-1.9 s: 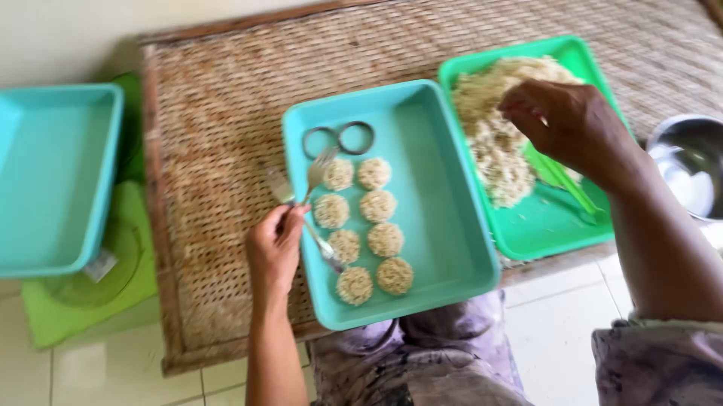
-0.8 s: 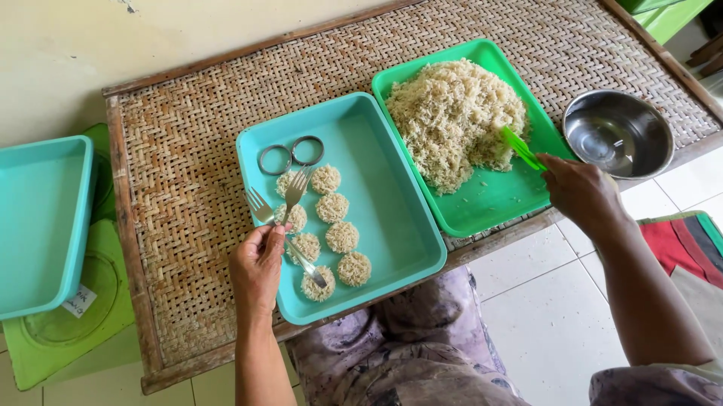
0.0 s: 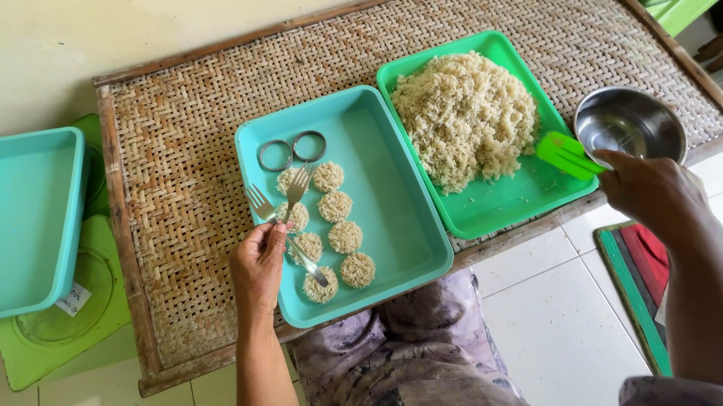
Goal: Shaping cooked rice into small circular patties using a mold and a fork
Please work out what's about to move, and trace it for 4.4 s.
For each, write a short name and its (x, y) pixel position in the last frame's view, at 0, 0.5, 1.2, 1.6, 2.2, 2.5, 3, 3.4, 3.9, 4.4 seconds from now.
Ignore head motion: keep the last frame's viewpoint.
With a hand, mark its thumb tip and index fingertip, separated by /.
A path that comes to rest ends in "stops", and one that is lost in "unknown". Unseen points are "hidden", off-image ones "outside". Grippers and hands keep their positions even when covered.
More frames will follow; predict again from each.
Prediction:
green plastic spatula: (587, 166) (539, 175) (531, 160) (525, 148) (536, 187) (526, 167) (506, 152) (515, 153) (381, 132) (300, 150)
metal fork: (286, 238) (288, 238) (284, 240) (284, 239) (286, 238) (286, 238) (283, 240) (280, 242) (248, 227) (248, 195)
metal fork: (288, 213) (290, 214) (287, 214) (287, 214) (288, 214) (289, 214) (283, 213) (281, 215) (241, 200) (241, 173)
left hand: (282, 229)/(289, 225) (285, 229)/(292, 226) (282, 231)/(286, 226) (282, 230)/(287, 224) (283, 230)/(289, 226) (284, 229)/(288, 224) (279, 230)/(284, 226) (278, 231)/(282, 226) (238, 211)/(243, 214) (235, 182)/(239, 186)
right hand: (611, 177)/(601, 154) (548, 183)/(541, 170) (542, 173)/(531, 156) (550, 166)/(541, 149) (545, 196)/(542, 182) (534, 178)/(532, 162) (511, 167)/(511, 144) (519, 166)/(519, 144) (401, 146)/(389, 122) (319, 151)/(303, 142)

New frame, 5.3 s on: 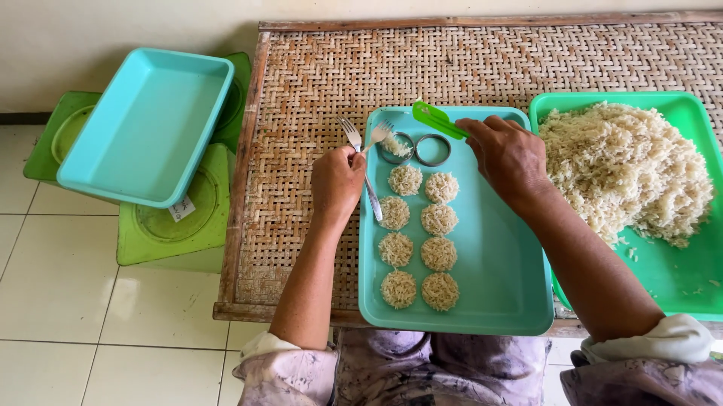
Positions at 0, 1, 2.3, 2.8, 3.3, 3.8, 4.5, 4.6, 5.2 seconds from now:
green plastic spatula: (455, 130) (437, 148) (434, 149) outside outside outside (710, 254) (708, 247) (722, 224)
metal fork: (365, 171) (358, 190) (371, 178) (393, 191) (399, 203) (395, 206) (391, 209) (393, 210) (386, 207)
metal fork: (365, 150) (360, 169) (374, 163) (402, 168) (412, 181) (406, 184) (403, 187) (405, 188) (397, 185)
left hand: (361, 158)/(362, 163) (353, 178)/(354, 182) (370, 169)/(364, 178) (395, 179)/(388, 184) (402, 195)/(396, 189) (397, 195)/(390, 194) (392, 198)/(387, 197) (395, 199)/(391, 204) (389, 195)/(382, 193)
right hand: (472, 137)/(461, 124) (455, 155)/(445, 142) (450, 155)/(438, 143) outside outside outside (705, 263)/(710, 243) (705, 257)/(708, 237) (711, 241)/(721, 214)

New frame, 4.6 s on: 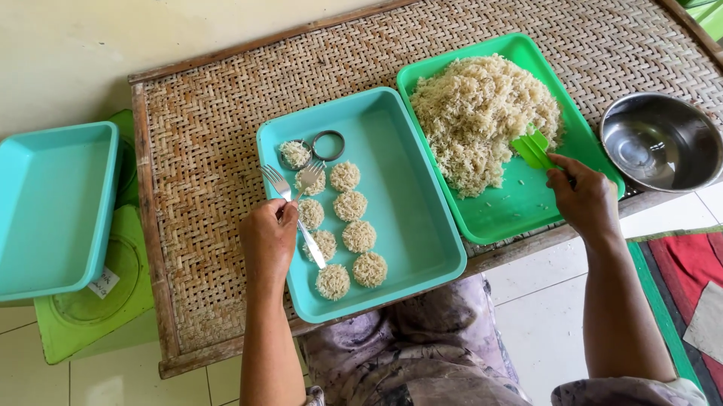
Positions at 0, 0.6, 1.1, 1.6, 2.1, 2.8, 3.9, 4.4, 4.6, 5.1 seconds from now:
green plastic spatula: (548, 165) (546, 144) (549, 146) (457, 135) (353, 143) (497, 129) (491, 158) stops
metal fork: (295, 218) (289, 216) (285, 218) (274, 202) (295, 175) (286, 180) (345, 117) (333, 125) stops
metal fork: (299, 194) (292, 194) (285, 196) (273, 180) (296, 157) (281, 158) (272, 170) (284, 169) (293, 167) (296, 166)
left hand: (292, 207)/(292, 213) (285, 205)/(282, 205) (280, 205)/(276, 203) (268, 189)/(273, 199) (288, 164)/(292, 169) (280, 168)/(284, 178) (273, 175)/(275, 172) (282, 176)/(285, 174) (291, 174)/(292, 172) (291, 174)/(295, 174)
right hand: (554, 174)/(552, 158) (551, 160)/(550, 136) (558, 158)/(555, 139) (474, 153)/(466, 125) (371, 147)/(360, 137) (518, 137)/(515, 119) (358, 97)/(361, 97) (344, 119)/(340, 118) (348, 122)/(344, 120) (345, 129)/(342, 125)

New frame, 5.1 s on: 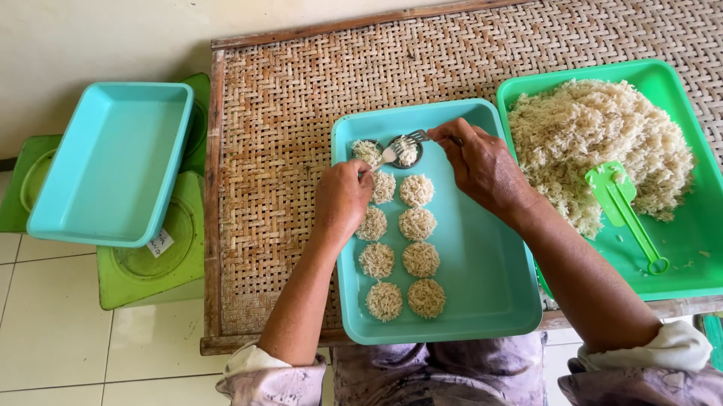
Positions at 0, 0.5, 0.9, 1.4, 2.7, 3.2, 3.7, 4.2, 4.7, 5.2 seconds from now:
metal fork: (435, 135) (442, 137) (444, 140) (436, 135) (440, 140) (434, 136) (433, 133) (439, 137) (450, 140) (448, 142)
right hand: (442, 142)/(439, 137) (453, 141)/(449, 136) (455, 144)/(451, 140) (445, 145)/(440, 139) (450, 145)/(447, 142) (445, 139)/(438, 133) (443, 134)/(437, 131) (447, 140)/(444, 136) (465, 134)/(459, 133) (464, 135)/(457, 135)

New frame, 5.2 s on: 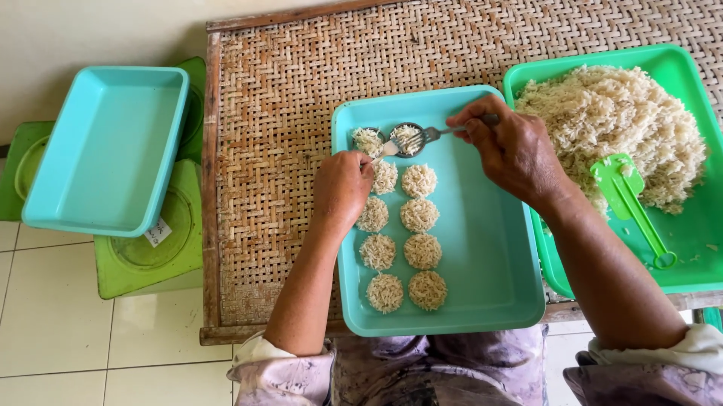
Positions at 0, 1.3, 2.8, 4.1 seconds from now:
metal fork: (452, 130) (438, 122) (435, 128) (443, 120)
right hand: (469, 122)/(462, 122) (451, 116)/(443, 117) (443, 124)/(440, 122) (462, 110)/(453, 112)

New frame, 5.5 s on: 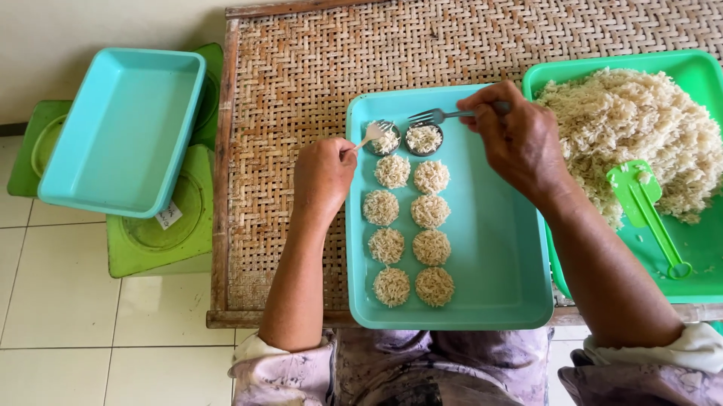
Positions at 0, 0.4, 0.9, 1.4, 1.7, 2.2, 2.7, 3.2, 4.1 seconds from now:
metal fork: (458, 114) (414, 120) (410, 116) (409, 115) (410, 120) (420, 118) (416, 124) (420, 126) (411, 121)
left hand: (353, 157)/(357, 154) (341, 163)/(345, 163) (355, 163)/(357, 163) (350, 165)/(351, 165) (345, 162)/(347, 160) (351, 160)/(352, 156) (352, 161)/(353, 160) (347, 168)/(348, 166) (349, 160)/(353, 160)
right hand: (482, 107)/(468, 106) (425, 121)/(417, 115) (422, 123)/(413, 120) (421, 114)/(412, 111) (425, 128)/(416, 125) (435, 125)/(429, 118) (429, 130)/(421, 123) (438, 125)/(430, 120) (425, 124)/(418, 120)

